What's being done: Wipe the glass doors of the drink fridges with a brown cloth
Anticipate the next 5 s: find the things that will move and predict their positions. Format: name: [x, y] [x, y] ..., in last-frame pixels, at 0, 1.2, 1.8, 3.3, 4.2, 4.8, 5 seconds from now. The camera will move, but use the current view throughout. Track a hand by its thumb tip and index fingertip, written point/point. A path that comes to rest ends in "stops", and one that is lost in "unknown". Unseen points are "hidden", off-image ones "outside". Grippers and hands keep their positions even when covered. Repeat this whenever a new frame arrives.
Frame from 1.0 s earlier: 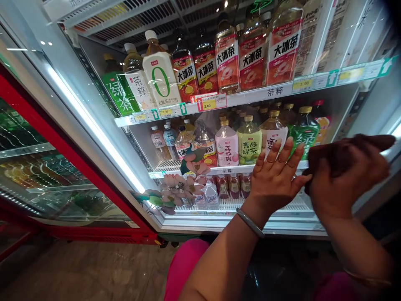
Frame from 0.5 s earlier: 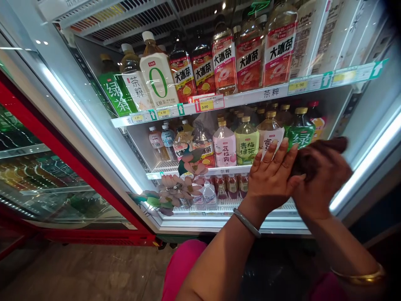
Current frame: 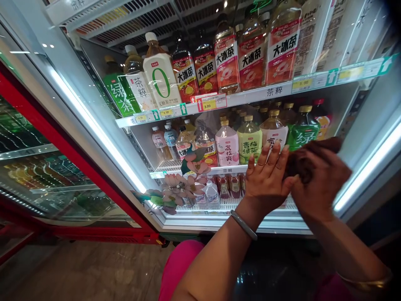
brown cloth: [308, 161] [309, 159] [295, 151] [248, 163] [206, 145] [191, 136] [192, 154]
left hand: [292, 175]/[283, 149] [269, 177]/[262, 154] [260, 179]/[255, 156] [234, 176]/[226, 153] [202, 167]/[192, 145] [186, 151]/[170, 127] [180, 155]/[168, 132]
right hand: [295, 169]/[309, 151] [294, 165]/[310, 148] [285, 165]/[294, 144] [245, 173]/[247, 154] [211, 157]/[199, 144] [200, 152]/[179, 142] [194, 174]/[180, 161]

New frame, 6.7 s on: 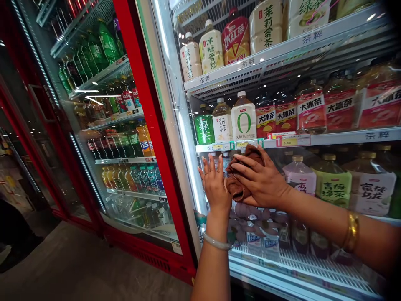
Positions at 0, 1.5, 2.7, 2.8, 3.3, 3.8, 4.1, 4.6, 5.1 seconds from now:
brown cloth: [242, 172] [210, 162] [251, 151] [248, 166] [282, 156] [311, 159] [378, 144] outside outside
left hand: [222, 174]/[220, 156] [209, 176]/[196, 159] [239, 176]/[225, 153] [244, 176]/[229, 152] [277, 174]/[258, 147] [305, 170]/[287, 144] [302, 166]/[289, 143] [334, 171]/[343, 145] [338, 171]/[353, 146]
right hand: [235, 191]/[230, 175] [211, 170]/[204, 165] [248, 163]/[239, 157] [254, 178]/[244, 175] [279, 173]/[270, 166] [305, 174]/[301, 158] [347, 155]/[371, 129] [381, 165]/outside outside

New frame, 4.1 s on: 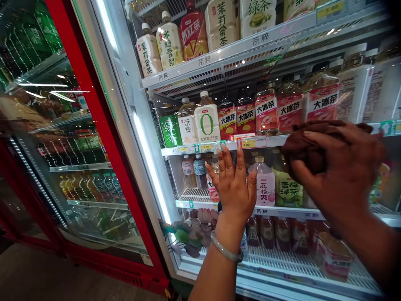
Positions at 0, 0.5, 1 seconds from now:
brown cloth: [311, 150] [354, 158] [385, 152]
left hand: [254, 172]/[239, 148] [282, 175]/[284, 151] [286, 175]/[293, 151]
right hand: [290, 160]/[305, 135] [318, 169]/[345, 143] [340, 163]/[389, 134]

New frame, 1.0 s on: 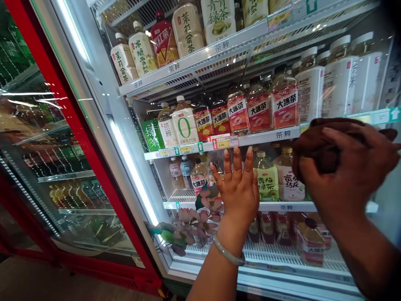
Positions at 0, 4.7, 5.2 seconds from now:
brown cloth: [325, 149] [357, 156] [359, 156]
left hand: [252, 174]/[250, 152] [322, 198]/[312, 164] [318, 199]/[307, 165]
right hand: [295, 159]/[323, 133] [335, 169]/[377, 134] [322, 171]/[353, 143]

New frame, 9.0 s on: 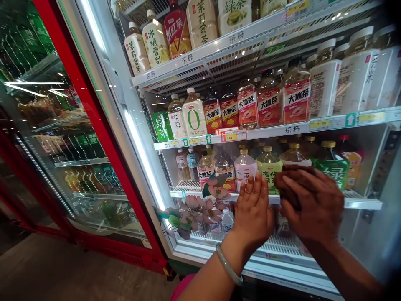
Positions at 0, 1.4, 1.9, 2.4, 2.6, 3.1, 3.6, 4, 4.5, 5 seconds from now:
brown cloth: [291, 184] [284, 179] [276, 180] [257, 176] [238, 183] [224, 172] [207, 167] [191, 172] [175, 164] [159, 153]
left hand: [265, 207]/[264, 178] [245, 203]/[240, 177] [240, 201]/[235, 176] [234, 200]/[236, 177] [227, 197]/[230, 175] [212, 182]/[213, 162] [194, 175]/[189, 155] [177, 170]/[170, 152] [168, 170]/[161, 152] [159, 172]/[154, 153]
right hand: [283, 194]/[285, 180] [272, 183]/[278, 170] [265, 187]/[271, 173] [253, 186]/[250, 171] [241, 192]/[230, 180] [229, 183]/[213, 176] [210, 176]/[198, 170] [192, 179]/[181, 176] [177, 172]/[168, 168] [159, 162]/[153, 157]

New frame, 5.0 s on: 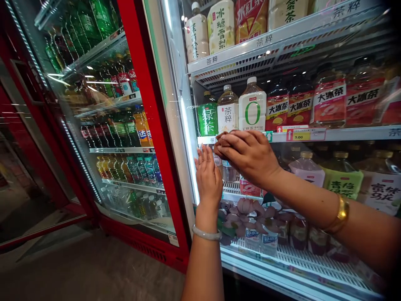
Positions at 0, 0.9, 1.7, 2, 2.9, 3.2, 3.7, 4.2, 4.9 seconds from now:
brown cloth: [226, 145] [216, 141] [241, 145] [247, 148] [292, 147] [319, 135] [351, 132] [378, 128] [400, 158]
left hand: [212, 166]/[209, 145] [205, 160]/[200, 144] [225, 154]/[219, 135] [235, 155]/[231, 134] [274, 158]/[276, 130] [280, 156]/[283, 129] [305, 160]/[317, 129] [325, 161]/[335, 128] [358, 172]/[380, 135]
right hand: [223, 155]/[218, 149] [216, 147]/[209, 142] [243, 155]/[235, 149] [251, 158]/[242, 153] [293, 155]/[289, 143] [312, 144]/[314, 127] [336, 142]/[347, 120] [361, 142]/[377, 118] [383, 173]/outside

